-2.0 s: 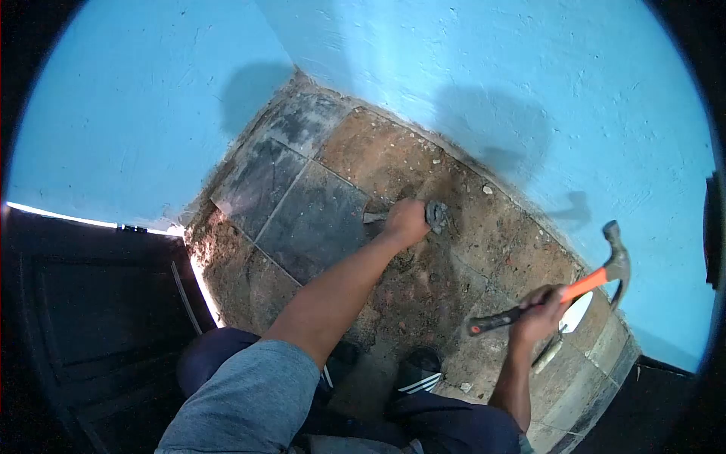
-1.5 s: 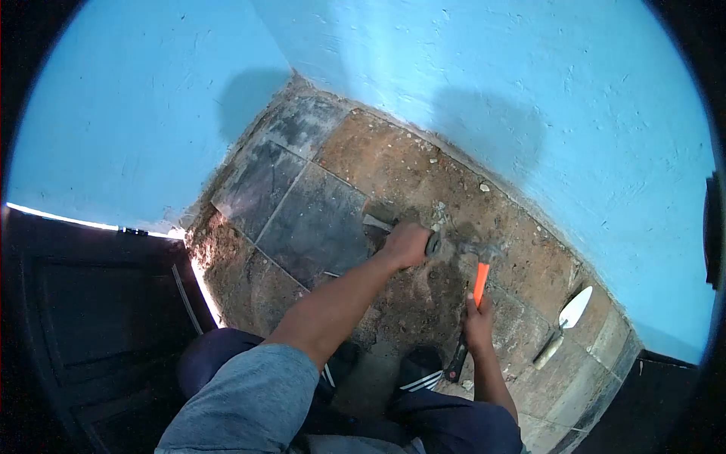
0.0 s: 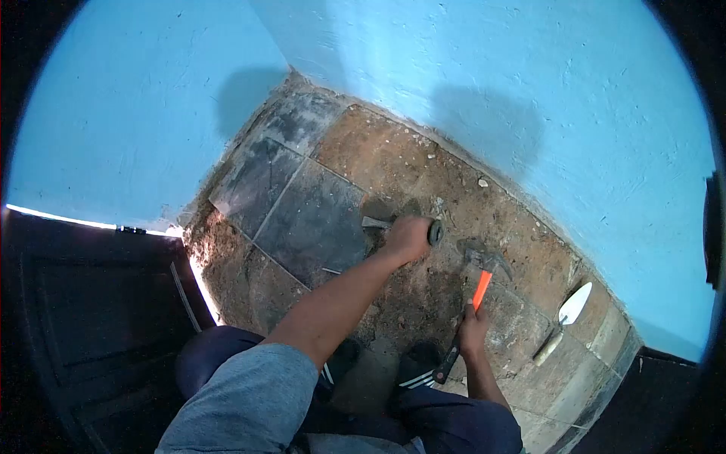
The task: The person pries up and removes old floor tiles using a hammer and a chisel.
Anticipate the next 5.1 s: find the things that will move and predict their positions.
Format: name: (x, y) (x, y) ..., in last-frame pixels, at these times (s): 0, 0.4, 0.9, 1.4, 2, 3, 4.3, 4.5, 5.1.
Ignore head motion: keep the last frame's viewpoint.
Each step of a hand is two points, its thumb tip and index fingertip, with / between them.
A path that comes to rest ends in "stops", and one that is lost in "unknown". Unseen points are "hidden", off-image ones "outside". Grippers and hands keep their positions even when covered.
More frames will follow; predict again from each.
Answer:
claw hammer with orange and black handle: (478, 299) (563, 280) (490, 264) (511, 286) (477, 264) (524, 265) (472, 293) (489, 298) (559, 290)
steel chisel with round hand guard: (402, 227) (400, 213) (401, 216) (405, 220) (402, 217) (406, 224) (409, 238) (409, 249) (403, 229)
left hand: (427, 241)/(426, 232) (425, 218)/(422, 211) (425, 219)/(423, 214) (429, 219)/(427, 216) (429, 214)/(423, 209) (433, 227)/(429, 221) (436, 240)/(437, 239) (431, 262)/(432, 258) (428, 240)/(427, 236)
right hand: (469, 301)/(465, 308) (560, 276)/(549, 282) (482, 265)/(479, 276) (508, 283)/(502, 294) (472, 262)/(470, 272) (520, 265)/(508, 275) (464, 292)/(463, 303) (483, 294)/(479, 303) (558, 287)/(544, 294)

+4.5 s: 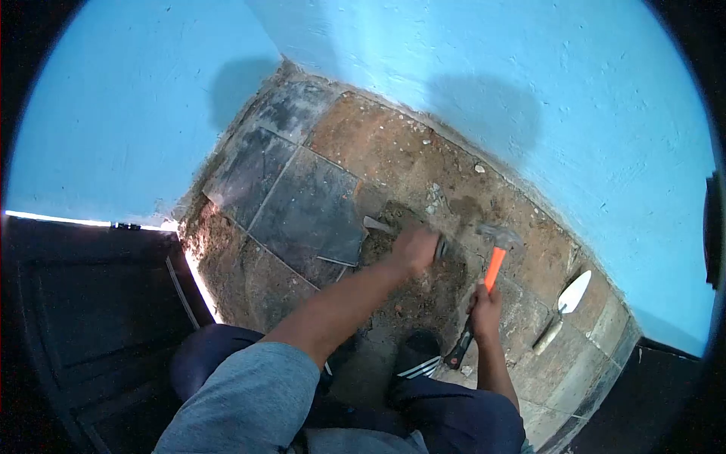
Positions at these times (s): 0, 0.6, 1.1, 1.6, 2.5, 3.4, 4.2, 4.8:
claw hammer with orange and black handle: (488, 286) (559, 278) (471, 275) (531, 278) (492, 283) (460, 283) (585, 281) (483, 279)
steel chisel with round hand guard: (405, 236) (398, 215) (398, 213) (397, 218) (404, 234) (394, 212) (395, 195) (403, 220)
left hand: (428, 249)/(429, 245) (424, 226)/(424, 222) (422, 224)/(421, 219) (421, 232)/(420, 227) (427, 252)/(425, 250) (419, 226)/(419, 221) (422, 201)/(414, 198) (428, 233)/(428, 230)
right hand: (481, 281)/(477, 291) (558, 274)/(544, 282) (466, 273)/(461, 284) (530, 273)/(520, 284) (490, 275)/(482, 286) (454, 282)/(452, 291) (590, 273)/(573, 275) (478, 276)/(474, 286)

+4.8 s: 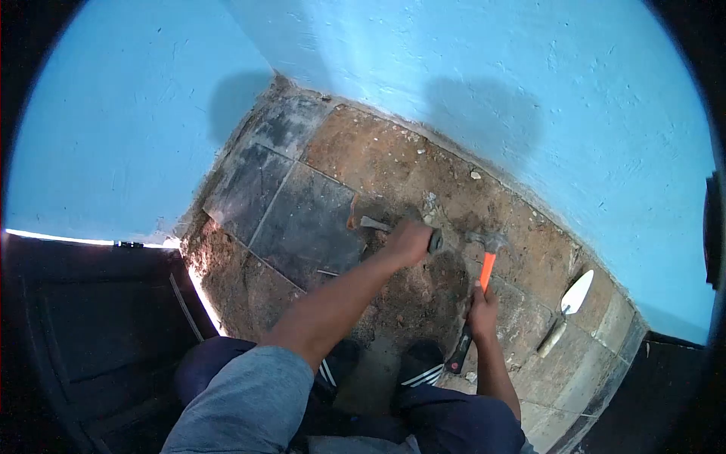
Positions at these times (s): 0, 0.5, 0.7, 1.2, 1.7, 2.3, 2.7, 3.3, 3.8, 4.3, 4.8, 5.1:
claw hammer with orange and black handle: (482, 286) (551, 289) (572, 298) (466, 297) (466, 297) (561, 255) (448, 289) (500, 284) (496, 287) (493, 291) (497, 295) (498, 295)
steel chisel with round hand guard: (400, 232) (390, 216) (391, 213) (391, 229) (403, 237) (398, 215) (364, 219) (406, 166) (436, 212) (426, 206) (326, 194) (329, 200)
left hand: (426, 242)/(426, 240) (410, 231)/(410, 226) (414, 229)/(413, 222) (417, 247)/(415, 239) (431, 246)/(429, 238) (423, 215)/(416, 206) (376, 225)/(373, 216) (438, 160)/(434, 152) (395, 125)/(395, 155) (410, 142)/(382, 154) (347, 171)/(342, 173) (351, 177)/(348, 184)
right hand: (478, 284)/(474, 293) (552, 283)/(540, 290) (571, 290)/(553, 290) (461, 294)/(456, 294) (462, 294)/(460, 286) (546, 251)/(561, 238) (443, 290)/(448, 273) (496, 282)/(502, 267) (493, 285)/(500, 269) (488, 288)/(493, 277) stops

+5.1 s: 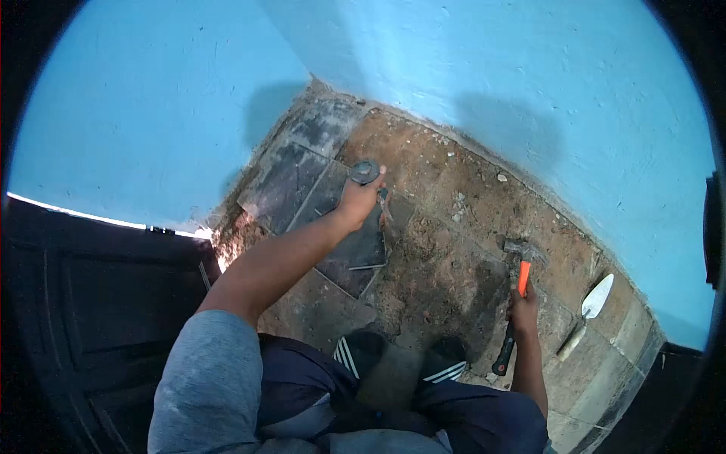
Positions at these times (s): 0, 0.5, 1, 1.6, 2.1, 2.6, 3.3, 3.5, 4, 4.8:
claw hammer with orange and black handle: (522, 293) (521, 293) (520, 294) (520, 293) (519, 296) (519, 293) (519, 296) (519, 296) (519, 295) (537, 286)
steel chisel with round hand guard: (365, 193) (347, 205) (298, 195) (313, 197) (293, 273) (316, 251) (369, 212) (407, 197) (416, 210) (434, 250)
large dark triangular tile fragment: (364, 250) (310, 314) stops
small dark tile shard: (333, 212) (333, 212) (333, 212) (328, 219) (288, 301) (288, 301) hidden hidden hidden hidden
left hand: (387, 172)/(383, 179) (376, 198)/(366, 197) (310, 172)/(307, 175) (327, 183)/(324, 184) (308, 282)/(297, 280) (342, 245)/(324, 245) (391, 211)/(377, 209) (429, 196)/(419, 188) (441, 208)/(432, 202) (462, 261)/(460, 255)
right hand: (513, 288)/(521, 277) (513, 288)/(520, 279) (512, 289)/(520, 278) (511, 287)/(520, 278) (510, 290)/(520, 282) (510, 290)/(515, 281) (511, 289)/(513, 284) (510, 290)/(515, 283) (512, 290)/(518, 281) (533, 278)/(530, 277)

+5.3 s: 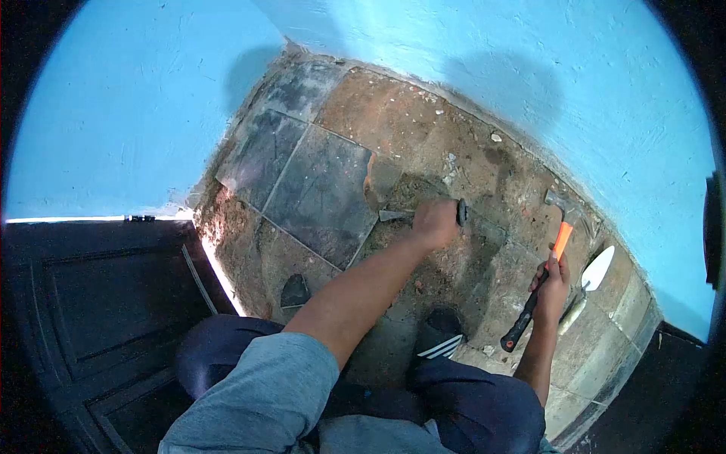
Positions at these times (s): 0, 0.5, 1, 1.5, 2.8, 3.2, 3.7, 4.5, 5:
claw hammer with orange and black handle: (555, 258) (494, 269) (497, 271) (536, 276) (550, 290) (487, 281) (534, 279) (475, 254) (519, 270)
steel chisel with round hand guard: (422, 215) (424, 215) (423, 216) (420, 230) (421, 222) (405, 213) (412, 201) (406, 193) (423, 187)
left hand: (453, 226)/(449, 221) (453, 224)/(450, 212) (451, 224)/(448, 217) (445, 252)/(447, 239) (447, 237)/(452, 214) (431, 226)/(433, 213) (440, 211)/(438, 199) (433, 202)/(430, 189) (443, 202)/(445, 190)
right hand: (555, 252)/(548, 248) (494, 261)/(490, 273) (492, 271)/(490, 279) (537, 265)/(529, 273) (550, 281)/(540, 286) (483, 276)/(477, 284) (534, 270)/(526, 277) (470, 248)/(472, 251) (514, 263)/(510, 269)

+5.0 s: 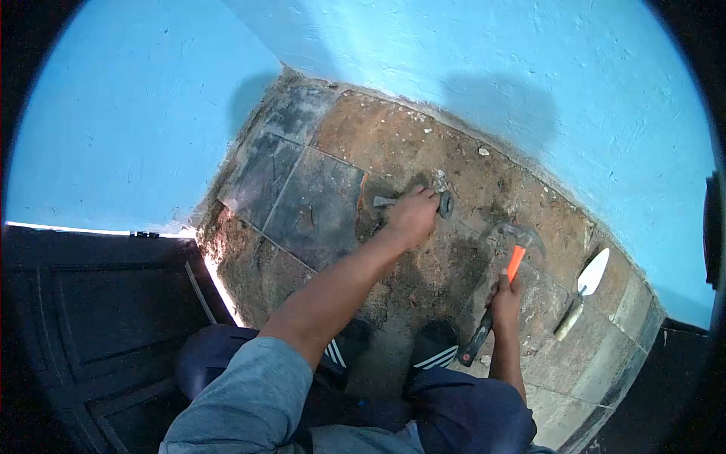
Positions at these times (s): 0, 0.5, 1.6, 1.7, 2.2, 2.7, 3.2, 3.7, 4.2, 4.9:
claw hammer with orange and black handle: (509, 278) (590, 285) (493, 279) (502, 279) (512, 241) (493, 273) (506, 268) (528, 271) (584, 257) (508, 278)
steel chisel with round hand guard: (412, 203) (401, 199) (399, 186) (400, 185) (402, 186) (406, 212) (394, 197) (395, 210) (393, 207) (404, 226)
left hand: (432, 216)/(433, 205) (421, 209)/(421, 199) (420, 197)/(420, 188) (419, 195)/(419, 183) (420, 195)/(418, 185) (427, 226)/(432, 214) (418, 199)/(412, 192) (419, 221)/(416, 207) (417, 210)/(408, 198) (424, 239)/(424, 221)
right hand: (504, 271)/(500, 278) (594, 274)/(583, 274) (489, 273)/(487, 275) (500, 272)/(495, 277) (502, 237)/(495, 237) (493, 265)/(486, 275) (508, 260)/(499, 271) (532, 262)/(521, 271) (601, 254)/(582, 245) (511, 268)/(501, 280)

